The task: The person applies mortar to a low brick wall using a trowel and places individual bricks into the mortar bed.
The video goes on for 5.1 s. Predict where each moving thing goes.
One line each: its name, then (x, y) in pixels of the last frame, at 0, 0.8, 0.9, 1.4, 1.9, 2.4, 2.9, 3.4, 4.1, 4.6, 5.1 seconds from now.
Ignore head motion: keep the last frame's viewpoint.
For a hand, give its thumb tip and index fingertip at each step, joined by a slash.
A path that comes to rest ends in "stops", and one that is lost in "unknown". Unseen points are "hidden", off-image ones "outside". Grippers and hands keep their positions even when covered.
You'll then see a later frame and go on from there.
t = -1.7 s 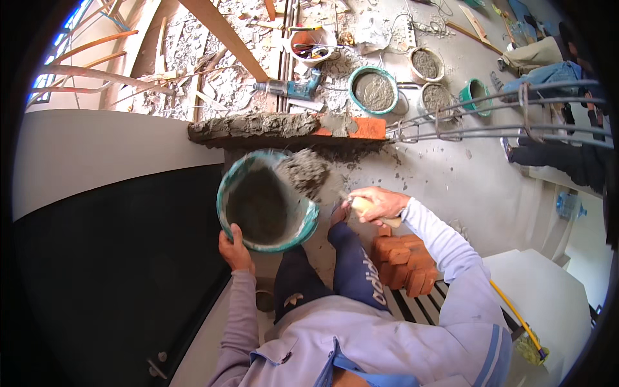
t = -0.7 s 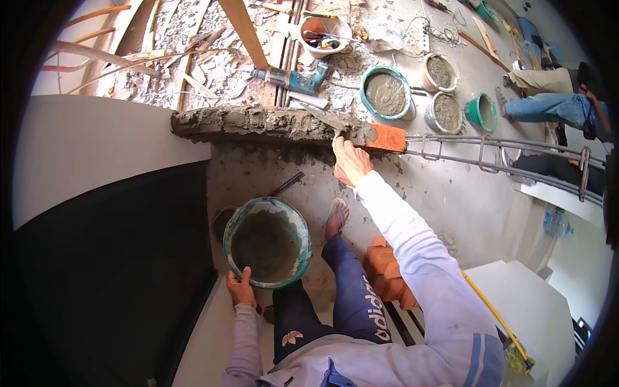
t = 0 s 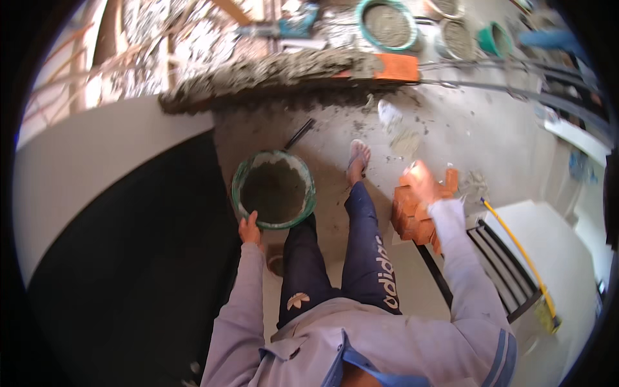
steel trowel with wooden handle: (404, 145) (423, 210) (461, 209) (485, 221) (482, 244) (359, 195) (309, 158) (284, 137) (270, 153) (320, 130) (378, 74)
green plastic mortar bucket: (274, 190) (390, 178) (430, 182) (469, 191) (471, 201) stops
orange mortar bucket with wire handle: (252, 188) (252, 188) (252, 188) (252, 188) (252, 188) (267, 188) (260, 156) (254, 135) stops
left hand: (255, 216)/(253, 213) (370, 201)/(364, 195) (367, 200)/(363, 194) (290, 253)/(283, 248) (246, 223)/(232, 229) (250, 191)/(257, 197) (237, 168)/(241, 169) (235, 165)/(227, 163) (299, 257)/(292, 245) (296, 252)/(290, 240) (305, 251)/(299, 240)
right hand: (397, 173)/(404, 170) (416, 213)/(421, 211) (450, 204)/(453, 204) (481, 207)/(479, 205) (467, 231)/(470, 233) (357, 215)/(361, 213) (314, 173)/(322, 169) (284, 147)/(291, 145) (276, 150)/(281, 146) (339, 153)/(342, 144) (397, 102)/(396, 89)

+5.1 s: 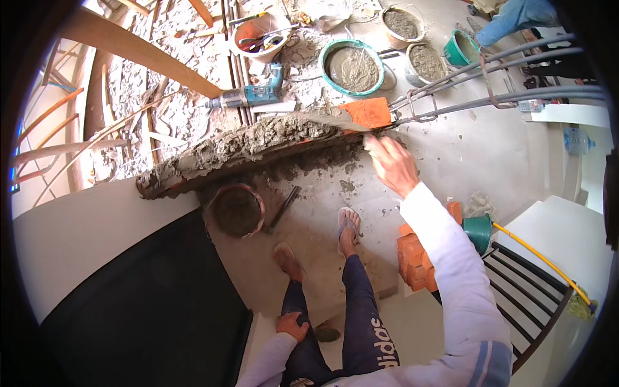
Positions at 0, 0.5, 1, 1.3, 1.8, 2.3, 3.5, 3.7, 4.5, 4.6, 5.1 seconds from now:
steel trowel with wooden handle: (352, 127) (317, 157) (348, 155) (311, 204) (259, 226) (262, 220) (382, 146) (381, 145) (260, 205) (257, 201) (264, 208)
left hand: (307, 323)/(299, 312) (312, 322)/(303, 312) (305, 324)/(294, 313) (294, 326)/(283, 315) (271, 330)/(265, 320) (271, 330)/(265, 319) (287, 324)/(278, 312) (282, 325)/(275, 313) (271, 326)/(266, 314) (270, 326)/(266, 315) (267, 329)/(263, 317)
right hand: (378, 155)/(375, 140) (317, 184)/(320, 189) (361, 184)/(367, 185) (326, 227)/(328, 219) (263, 235)/(266, 227) (275, 238)/(274, 233) (384, 169)/(390, 169) (376, 170)/(376, 176) (274, 217)/(275, 211) (270, 208)/(271, 203) (263, 224)/(265, 213)

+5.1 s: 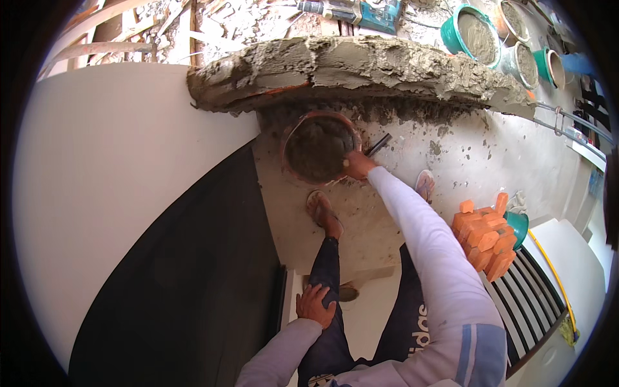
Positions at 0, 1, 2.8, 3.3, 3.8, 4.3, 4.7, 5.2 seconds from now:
steel trowel with wooden handle: (341, 153) (536, 122) (542, 115) (449, 106) (415, 123) (309, 133) (231, 135) (370, 117)
left hand: (333, 305)/(326, 289) (344, 292)/(332, 275) (348, 292)/(341, 277) (341, 292)/(334, 279) (336, 293)/(329, 280) (336, 292)/(329, 278) (332, 291)/(327, 277) (328, 296)/(323, 282)
right hand: (339, 172)/(340, 159) (543, 153)/(546, 147) (549, 112)/(548, 133) (471, 106)/(465, 133) (428, 143)/(413, 161) (325, 148)/(319, 170) (238, 147)/(236, 171) (374, 158)/(386, 161)

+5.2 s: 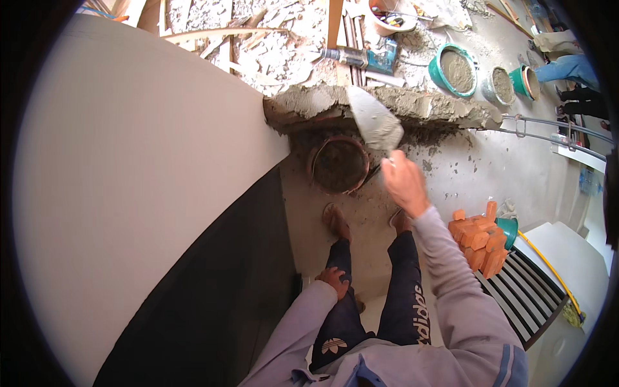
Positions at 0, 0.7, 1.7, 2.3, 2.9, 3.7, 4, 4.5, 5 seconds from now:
steel trowel with wooden handle: (383, 135) (346, 185) (300, 148) (361, 137) (458, 149) (495, 123) (444, 126) (436, 184) (478, 257)
left hand: (347, 284)/(342, 274) (351, 295)/(346, 286) (355, 286)/(348, 276) (350, 283)/(343, 274) (345, 282)/(340, 271) (365, 297)/(354, 281) (366, 291)/(357, 277) (345, 289)/(341, 266) (347, 271)/(343, 260)
right hand: (386, 160)/(393, 163) (346, 197)/(349, 196) (295, 195)/(303, 172) (358, 164)/(365, 165) (456, 172)/(455, 172) (501, 147)/(502, 144) (454, 150)/(455, 143) (432, 213)/(435, 206) (468, 252)/(470, 257)

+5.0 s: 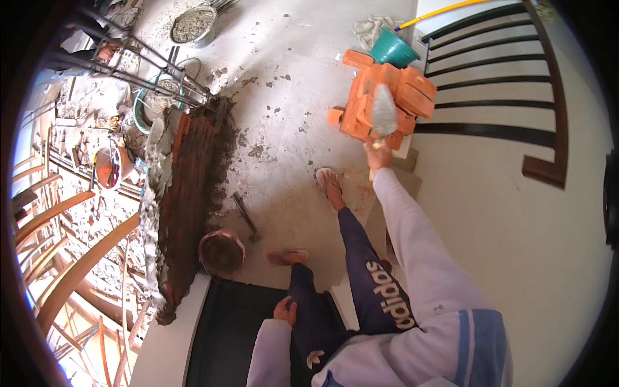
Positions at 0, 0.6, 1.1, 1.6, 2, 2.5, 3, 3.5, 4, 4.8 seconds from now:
steel trowel with wooden handle: (382, 126) (374, 109) (340, 166) (170, 267) (139, 297) (141, 289) (139, 292) (147, 303) (152, 302) (153, 301)
short broken orange brick: hidden (367, 115) (312, 178) (196, 343) (159, 353) (155, 322) (156, 316) (154, 318) (155, 317) (157, 314)
left hand: (296, 303)/(290, 297) (330, 251)/(323, 245) (315, 199)/(311, 190) (212, 314)/(201, 292) (170, 342)/(169, 321) (173, 307)/(175, 303) (172, 303)/(176, 299) (169, 303)/(173, 298) (169, 302)/(174, 298) (174, 301)/(176, 297)
right hand: (365, 142)/(376, 138) (354, 120)/(371, 119) (344, 160)/(325, 176) (205, 293)/(207, 273) (163, 313)/(159, 302) (156, 302)/(160, 292) (152, 297)/(145, 292) (151, 297)/(143, 296) (157, 296)/(149, 294) (157, 295)/(150, 292)

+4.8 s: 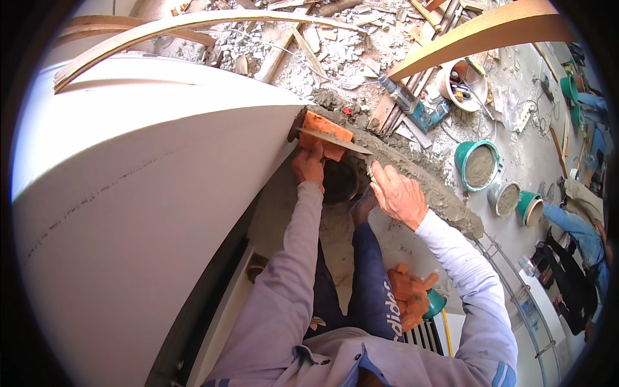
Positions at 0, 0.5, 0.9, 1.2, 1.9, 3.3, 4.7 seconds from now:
steel trowel with wooden handle: (354, 148) (358, 113) (357, 115) (359, 115) (396, 176) (385, 265) (402, 292)
left hand: (318, 142)/(317, 139) (320, 140)/(316, 139) (316, 141)/(312, 139) (315, 141)/(313, 144) (311, 167)/(308, 169) (281, 273)/(285, 255) (360, 310)/(382, 279)
right hand: (376, 185)/(376, 164) (384, 136)/(377, 117) (391, 138)/(379, 120) (401, 139)/(386, 122) (408, 199)/(408, 181) (374, 287)/(379, 285) (372, 302)/(380, 289)

